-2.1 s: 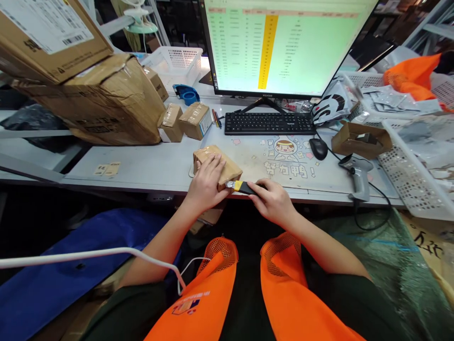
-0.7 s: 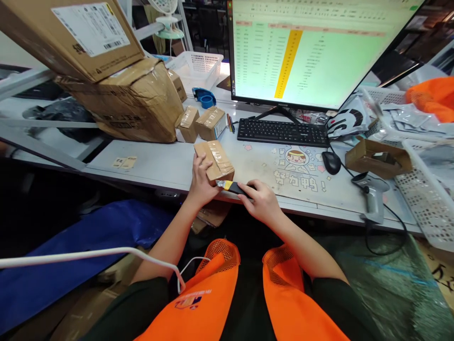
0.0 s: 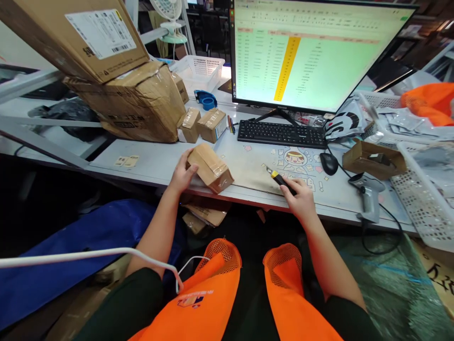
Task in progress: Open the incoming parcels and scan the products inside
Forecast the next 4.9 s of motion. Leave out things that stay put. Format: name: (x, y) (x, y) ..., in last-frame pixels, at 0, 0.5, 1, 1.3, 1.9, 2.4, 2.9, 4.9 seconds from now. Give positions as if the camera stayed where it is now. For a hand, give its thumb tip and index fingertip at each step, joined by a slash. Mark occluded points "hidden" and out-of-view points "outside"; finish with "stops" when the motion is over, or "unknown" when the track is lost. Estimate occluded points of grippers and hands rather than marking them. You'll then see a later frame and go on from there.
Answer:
small taped cardboard box: (211, 168) (246, 181) (246, 180) (250, 180) (240, 176) (251, 191) (250, 172) hidden
black and yellow utility knife: (280, 180) (252, 189) (302, 167) (297, 173) (307, 180) stops
clear plastic wrapping bag: hidden hidden hidden hidden hidden (250, 187) (248, 164) hidden
left hand: (200, 170)/(194, 155) (243, 199)/(228, 180) (241, 200)/(228, 175) (250, 177)/(245, 165) (240, 153)/(239, 156) (249, 213)/(240, 205) (222, 165)/(222, 158) unknown
right hand: (283, 185)/(282, 177) (259, 196)/(256, 187) (299, 174)/(298, 167) (293, 177)/(295, 171) (254, 183)/(256, 175) (260, 191)/(267, 188) (281, 194)/(277, 179) unknown

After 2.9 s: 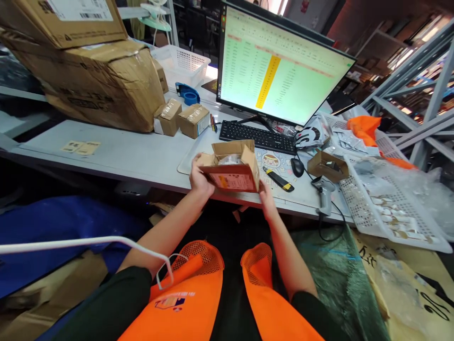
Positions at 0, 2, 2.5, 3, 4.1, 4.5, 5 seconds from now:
clear plastic wrapping bag: (230, 160) hidden hidden (242, 140) (239, 153) (235, 153) (243, 150)

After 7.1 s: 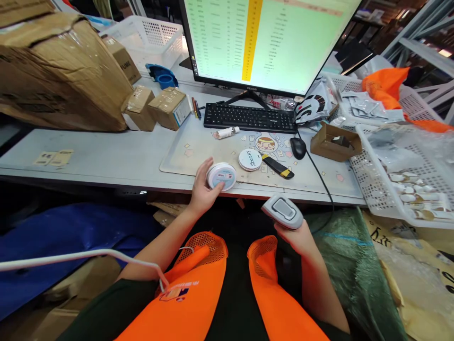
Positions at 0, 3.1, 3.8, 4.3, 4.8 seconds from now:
round white jar with blue label: (221, 176) (215, 159) stops
small white bottle: (227, 133) (251, 141) (252, 158) (252, 157) (344, 168)
grey barcode scanner: (283, 212) (294, 205) (318, 182) (330, 171) (331, 179)
left hand: (224, 182)/(215, 166) (256, 141)/(259, 144) (253, 168)/(259, 160) (255, 165)/(256, 155) (255, 174)/(257, 154)
right hand: (273, 225)/(273, 211) (280, 216)/(280, 204) unknown

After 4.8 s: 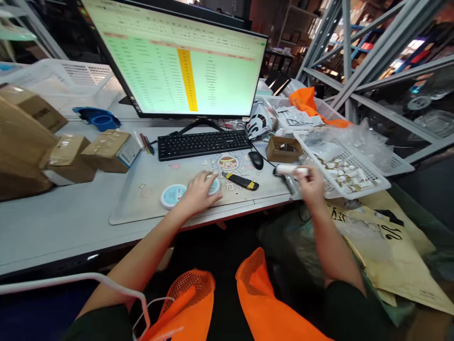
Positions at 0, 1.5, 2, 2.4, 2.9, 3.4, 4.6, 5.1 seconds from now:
round white jar with blue label: (174, 196) (242, 225) (175, 266) hidden hidden hidden hidden hidden
round white jar with blue label: (212, 187) (241, 213) hidden hidden hidden hidden hidden hidden
left hand: (223, 196)/(220, 176) (235, 224)/(230, 205) (180, 264)/(175, 241) unknown
right hand: (298, 174)/(298, 170) (237, 233)/(243, 207) (230, 239)/(225, 229) (217, 268)/(216, 260) (213, 263)/(215, 254) (207, 278)/(211, 266) (231, 271)/(235, 258) (236, 278)/(238, 267)

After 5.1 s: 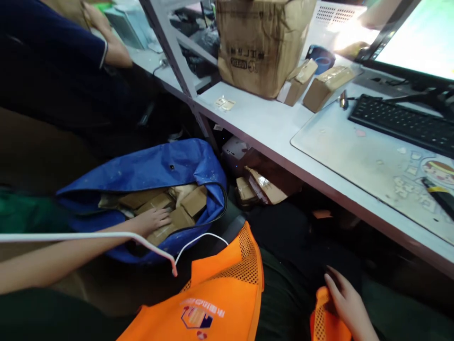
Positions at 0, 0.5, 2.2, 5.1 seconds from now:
right hand: (325, 276)/(324, 268) (328, 270)/(329, 260) (331, 277)/(331, 271) (315, 264)/(319, 260)

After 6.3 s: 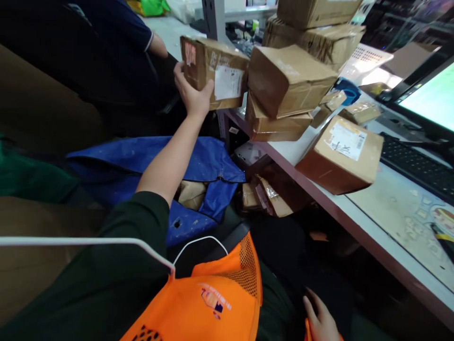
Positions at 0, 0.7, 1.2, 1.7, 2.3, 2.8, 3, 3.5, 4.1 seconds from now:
taped brown parcel with white label: (215, 73) (233, 84) (233, 84) (233, 84) (233, 84) hidden hidden hidden hidden
brown parcel with yellow-striped label: hidden (153, 194) (153, 193) (144, 181) (284, 205) outside (438, 243) (433, 190) (446, 185)
left hand: (204, 78)/(196, 75) (154, 203)/(149, 203) (133, 174)/(138, 186) (146, 170)/(140, 174) (265, 248)/(288, 168) (408, 223)/(391, 207) (400, 208)/(379, 197) (419, 193)/(443, 165) (429, 181)/(451, 158)
right hand: (306, 296)/(305, 290) (307, 286)/(309, 283) (304, 282)/(307, 277) (308, 276)/(308, 270) (355, 265)/(321, 234) outside outside outside outside

